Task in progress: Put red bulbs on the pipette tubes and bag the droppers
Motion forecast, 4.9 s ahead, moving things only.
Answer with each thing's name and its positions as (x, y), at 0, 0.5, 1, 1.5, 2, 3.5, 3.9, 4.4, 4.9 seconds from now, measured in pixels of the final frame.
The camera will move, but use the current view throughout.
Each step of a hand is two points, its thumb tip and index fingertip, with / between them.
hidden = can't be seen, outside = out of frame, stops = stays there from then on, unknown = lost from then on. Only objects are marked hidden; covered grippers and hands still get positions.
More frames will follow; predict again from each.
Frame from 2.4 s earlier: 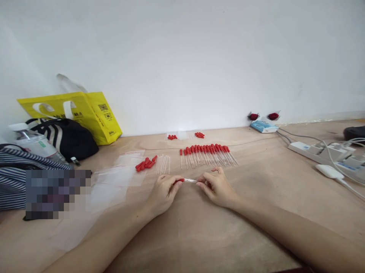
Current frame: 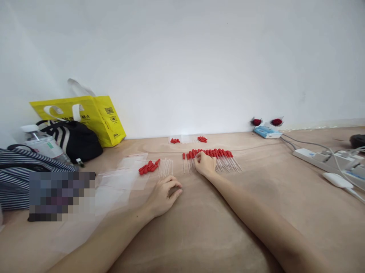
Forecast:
red rubber bulb: hidden hidden (157, 154) (183, 187) (181, 185) (185, 193) (183, 192) (192, 156) (187, 158)
clear pipette tube: hidden hidden hidden (204, 173) (199, 182) (197, 191) (196, 192) (192, 165) hidden
left hand: (180, 190)/(182, 191) (159, 160)/(157, 162) (158, 156)/(156, 156) (184, 190)/(187, 183) (185, 187)/(185, 187) (187, 193)/(189, 197) (186, 193)/(191, 194) (174, 180)/(174, 172) (153, 169)/(152, 167)
right hand: (197, 159)/(197, 158) (175, 167)/(178, 170) (177, 167)/(177, 170) (215, 177)/(208, 174) (207, 186)/(206, 189) (201, 191)/(197, 195) (199, 194)/(196, 193) (193, 165)/(193, 163) (186, 162)/(187, 163)

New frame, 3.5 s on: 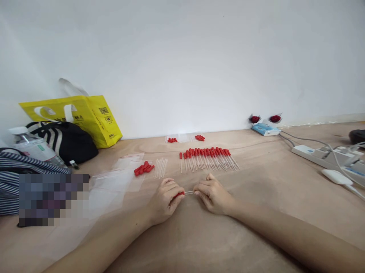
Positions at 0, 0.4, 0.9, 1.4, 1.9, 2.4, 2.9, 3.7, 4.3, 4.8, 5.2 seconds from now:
red rubber bulb: (180, 194) (178, 194) (188, 156) (183, 157) hidden hidden hidden hidden hidden hidden hidden
clear pipette tube: (193, 192) (191, 193) (189, 165) hidden hidden hidden hidden hidden hidden hidden hidden
red rubber bulb: hidden hidden hidden hidden (138, 172) (137, 171) (171, 186) (179, 185) (179, 194) (178, 195) (179, 190)
clear pipette tube: hidden hidden hidden hidden hidden (167, 164) (201, 173) (193, 185) (193, 193) (192, 193) (193, 190)
left hand: (183, 194)/(185, 198) (182, 194)/(186, 195) (169, 181)/(170, 173) (148, 170)/(148, 168) (145, 167)/(142, 169) (145, 166)/(144, 166) (171, 191)/(174, 186) (179, 187)/(183, 186) (182, 193)/(183, 197) (183, 195)/(183, 199) (182, 193)/(185, 192)
right hand: (197, 192)/(194, 196) (195, 195)/(192, 194) (190, 165)/(189, 163) (183, 162)/(183, 163) (164, 166)/(168, 170) (166, 165)/(169, 168) (205, 178)/(202, 175) (199, 190)/(195, 189) (197, 195)/(193, 195) (194, 193)/(192, 197) (195, 190)/(193, 194)

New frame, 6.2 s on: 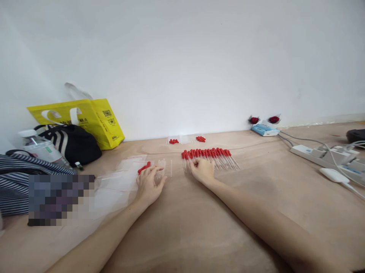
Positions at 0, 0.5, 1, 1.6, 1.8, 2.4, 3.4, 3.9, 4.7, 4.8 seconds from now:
dropper with red bulb: (183, 160) (179, 161) (172, 161) (176, 161) stops
red rubber bulb: hidden hidden (147, 173) (178, 185) (184, 190) (185, 186) (183, 192) (183, 195) (182, 189) (180, 186)
clear pipette tube: hidden hidden hidden (187, 172) (207, 178) (200, 185) (196, 191) (197, 194) (195, 189) (194, 188)
left hand: (163, 177)/(163, 170) (147, 173)/(147, 170) (153, 171)/(152, 169) (174, 187)/(178, 184) (181, 193)/(187, 187) (186, 187)/(188, 187) (188, 192)/(188, 195) (189, 195)/(189, 199) (184, 189)/(187, 190) (180, 185)/(183, 181)
right hand: (192, 163)/(193, 169) (187, 163)/(189, 166) (172, 167)/(175, 168) (192, 173)/(191, 172) (212, 182)/(205, 179) (205, 189)/(201, 189) (207, 191)/(194, 192) (205, 193)/(197, 195) (199, 192)/(195, 193) (200, 189)/(196, 190)

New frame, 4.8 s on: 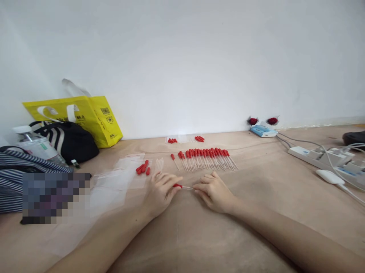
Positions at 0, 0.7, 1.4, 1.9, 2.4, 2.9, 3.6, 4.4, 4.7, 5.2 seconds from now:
red rubber bulb: (177, 186) (187, 158) hidden hidden hidden hidden hidden hidden hidden hidden
red rubber bulb: hidden hidden hidden (147, 172) (178, 184) (182, 191) (179, 183) (179, 191) (178, 192) (178, 187)
clear pipette tube: hidden hidden hidden hidden (196, 183) (198, 183) (192, 184) (191, 190) (191, 190) (191, 186)
left hand: (178, 185)/(180, 180) (142, 167)/(139, 168) (143, 167)/(141, 170) (154, 172)/(150, 174) (173, 185)/(173, 185) (183, 193)/(187, 190) (179, 185)/(184, 185) (181, 191)/(183, 194) (182, 193)/(183, 195) (183, 191)/(184, 189)
right hand: (198, 189)/(194, 189) (187, 162)/(187, 162) (161, 168)/(166, 171) (166, 171)/(166, 171) (205, 184)/(206, 184) (203, 186)/(199, 183) (198, 186)/(197, 187) (200, 189)/(194, 194) (195, 190)/(191, 193) (193, 185)/(191, 190)

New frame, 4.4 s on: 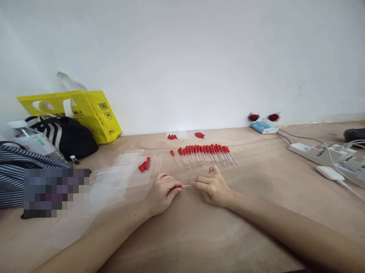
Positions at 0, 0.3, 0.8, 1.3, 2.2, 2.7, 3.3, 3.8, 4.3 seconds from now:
red rubber bulb: (178, 187) (177, 188) (178, 183) (177, 185) (178, 156) hidden hidden hidden hidden
red rubber bulb: hidden hidden hidden hidden (141, 167) (142, 168) (159, 163) (177, 185) (178, 181)
clear pipette tube: hidden hidden hidden hidden hidden hidden (168, 163) (198, 177) (199, 174)
left hand: (181, 187)/(183, 190) (181, 189)/(183, 191) (183, 187)/(184, 185) (181, 186)/(182, 188) (145, 167)/(143, 163) (148, 167)/(144, 167) (154, 167)/(154, 166) (175, 186)/(177, 182) (178, 182)/(181, 182)
right hand: (200, 184)/(194, 190) (195, 186)/(190, 189) (192, 182)/(190, 186) (196, 187)/(191, 186) (177, 159)/(178, 161) (159, 162)/(163, 163) (177, 166)/(177, 166) (206, 180)/(206, 178) (203, 177)/(202, 179)

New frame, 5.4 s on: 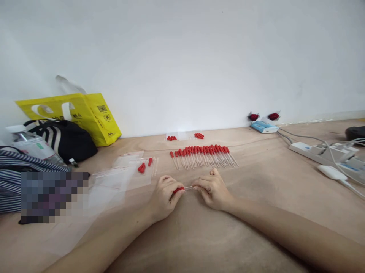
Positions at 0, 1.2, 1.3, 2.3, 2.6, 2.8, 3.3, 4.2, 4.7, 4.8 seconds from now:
red rubber bulb: (179, 190) (188, 161) (185, 158) (180, 154) hidden hidden hidden hidden hidden hidden
clear pipette tube: (192, 187) (190, 168) (187, 166) (181, 163) hidden hidden hidden hidden hidden hidden
bunch of red bulbs and clear tubes: (147, 166) (147, 166) (147, 166) (151, 162) (151, 166) (150, 168) (165, 170) (184, 189) (181, 185) (181, 185)
left hand: (183, 190)/(184, 193) (142, 169)/(145, 164) (140, 170)/(144, 164) (158, 159)/(151, 160) (154, 160)/(152, 160) (156, 162)/(154, 160) (168, 165)/(169, 162) (190, 173)/(181, 173) (176, 185)/(173, 178) (176, 188)/(174, 180)
right hand: (196, 187)/(193, 189) (187, 166)/(185, 163) (185, 164)/(183, 162) (180, 161)/(180, 161) (193, 167)/(192, 168) (209, 167)/(207, 166) (213, 166)/(212, 166) (208, 173)/(208, 175) (186, 182)/(193, 182) (190, 182)/(195, 183)

